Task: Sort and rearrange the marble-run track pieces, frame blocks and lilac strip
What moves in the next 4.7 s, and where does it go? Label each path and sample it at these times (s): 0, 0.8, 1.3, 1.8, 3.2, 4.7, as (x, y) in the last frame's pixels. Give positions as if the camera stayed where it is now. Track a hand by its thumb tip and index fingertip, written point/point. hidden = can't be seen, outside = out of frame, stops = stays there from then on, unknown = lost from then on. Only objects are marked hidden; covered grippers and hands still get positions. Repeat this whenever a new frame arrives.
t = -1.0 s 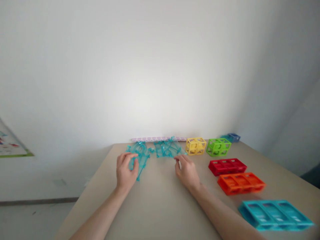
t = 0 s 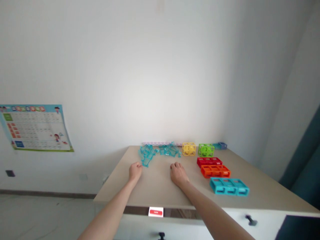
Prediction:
left hand: (144, 164)/(141, 161) (148, 225)/(144, 222) unknown

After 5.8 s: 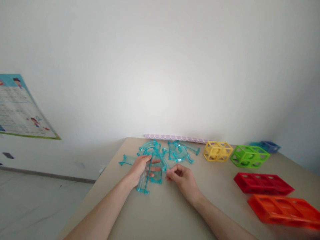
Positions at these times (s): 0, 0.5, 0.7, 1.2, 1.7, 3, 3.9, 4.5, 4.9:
straight clear teal track piece: (145, 175) (145, 174) (146, 173) (145, 172) (156, 184) (165, 182) (175, 184) (211, 180) (217, 177)
straight clear teal track piece: (162, 160) (167, 176) (169, 176) (173, 176) (167, 180) (172, 179) (184, 185) (210, 171) (216, 170)
left hand: (153, 155)/(154, 157) (152, 154)/(154, 157) (152, 154)/(154, 155) (150, 153)/(154, 153) (162, 161)/(161, 164) (169, 178)/(170, 168) (171, 173)/(171, 181) (171, 177)/(173, 181) (170, 176)/(172, 180)
right hand: (166, 170)/(170, 176) (166, 175)/(173, 188) (171, 176)/(174, 185) (179, 177)/(175, 182) (168, 201)/(168, 187) (167, 189)/(165, 182) (177, 180)/(174, 171) (201, 183)/(194, 172) (191, 174)/(191, 168)

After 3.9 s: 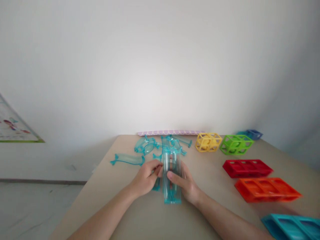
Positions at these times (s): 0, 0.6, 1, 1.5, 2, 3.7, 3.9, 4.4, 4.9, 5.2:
straight clear teal track piece: (167, 177) (205, 169) (211, 166) (208, 167) stops
straight clear teal track piece: (176, 177) (205, 161) (211, 159) (206, 160) stops
straight clear teal track piece: (157, 177) (157, 177) (157, 177) (157, 177) (157, 177) (141, 155) (144, 155) (141, 154) (133, 149) (137, 153)
straight clear teal track piece: (183, 141) (183, 141) (183, 141) (183, 141) (183, 141) (183, 141) (183, 141) (183, 141) (183, 141) (164, 138)
curved clear teal track piece: (174, 145) (174, 145) (174, 145) (174, 144) (173, 146) (174, 149) (172, 154) stops
left hand: (164, 166)/(164, 175) (164, 170)/(167, 174) (163, 169)/(166, 174) (150, 165)/(145, 151) (146, 159)/(143, 156) (147, 155)/(148, 154) (150, 158)/(151, 156) (145, 155)/(147, 153) (137, 149)/(139, 147) (142, 152)/(143, 150)
right hand: (169, 173)/(167, 165) (193, 173)/(187, 163) (183, 166)/(184, 160) (162, 151)/(166, 143) (163, 154)/(158, 150) (163, 152)/(158, 153) (156, 156)/(152, 157) (159, 155)/(156, 148) (158, 155)/(154, 146) (166, 139)/(166, 136)

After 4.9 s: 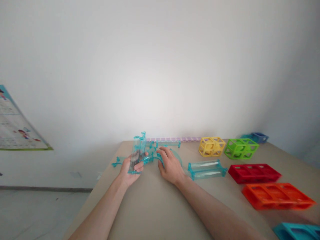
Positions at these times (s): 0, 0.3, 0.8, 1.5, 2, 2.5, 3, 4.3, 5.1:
straight clear teal track piece: (137, 156) (142, 159) (145, 162) (171, 183) (165, 178) (160, 181) (168, 181) (206, 204) (218, 194)
straight clear teal track piece: (169, 145) (167, 143) (165, 133) (180, 184) (174, 178) (167, 180) (173, 176) (205, 196) (216, 186)
left hand: (141, 155)/(142, 153) (146, 158)/(146, 155) (150, 156)/(148, 159) (168, 170)/(169, 175) (168, 185)/(165, 167) (166, 180)/(162, 166) (162, 176)/(159, 161) (193, 203)/(195, 188) (211, 203)/(204, 174)
right hand: (161, 160)/(157, 152) (168, 144)/(168, 141) (165, 135)/(166, 135) (174, 173)/(172, 180) (170, 189)/(176, 187) (166, 192)/(167, 183) (180, 190)/(167, 165) (147, 194)/(141, 190) (141, 229)/(141, 221)

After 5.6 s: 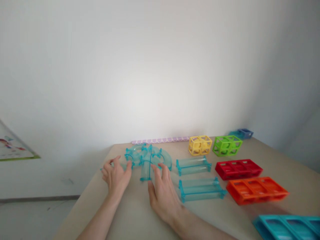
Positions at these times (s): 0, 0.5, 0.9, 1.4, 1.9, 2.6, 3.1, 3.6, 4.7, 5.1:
wavy clear teal track piece: (119, 165) (128, 162) (131, 164) (130, 166) (111, 149) (109, 155) (116, 154) (103, 149) (138, 177) (134, 185)
wavy clear teal track piece: (146, 167) (146, 167) (146, 167) (146, 167) (146, 167) (146, 167) (116, 160) (107, 144) (142, 176) (137, 184)
curved clear teal track piece: (166, 157) (166, 157) (161, 161) (151, 169) (153, 168) (151, 170) (151, 170) (152, 170) (154, 167) (155, 166)
left hand: (128, 162)/(121, 156) (120, 165)/(128, 154) (130, 159)/(131, 153) (128, 159)/(129, 158) (114, 155)/(116, 159) (110, 155)/(112, 156) (114, 159)/(116, 158) (113, 155)/(111, 156) (141, 167)/(144, 170) (140, 167)/(138, 155)
right hand: (153, 183)/(151, 166) (143, 177)/(144, 164) (146, 177)/(142, 169) (145, 175)/(147, 165) (146, 176)/(147, 173) (144, 178)/(147, 177) (143, 178)/(146, 178) (142, 174)/(144, 170) (148, 173)/(148, 157) (144, 173)/(142, 159)

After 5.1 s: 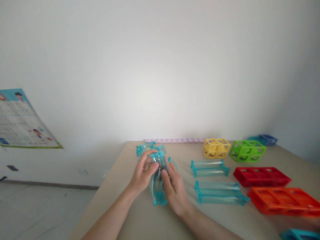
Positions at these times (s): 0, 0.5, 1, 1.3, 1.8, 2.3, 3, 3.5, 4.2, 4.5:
wavy clear teal track piece: (154, 180) (149, 181) (153, 185) (152, 186) (154, 187) (153, 189) (155, 187) (153, 184) stops
left hand: (160, 164)/(157, 152) (154, 161)/(153, 152) (157, 160)/(156, 155) (154, 157)/(154, 156) (152, 159)/(153, 156) (163, 170)/(163, 163) (152, 158)/(154, 158) (155, 158)/(158, 161) stops
right hand: (164, 170)/(160, 156) (167, 168)/(161, 159) (161, 171)/(157, 158) (160, 173)/(159, 158) (161, 173)/(160, 158) (162, 187)/(160, 166) (161, 185)/(158, 168) (193, 170)/(191, 157) (199, 171)/(202, 158) (200, 171)/(203, 158)

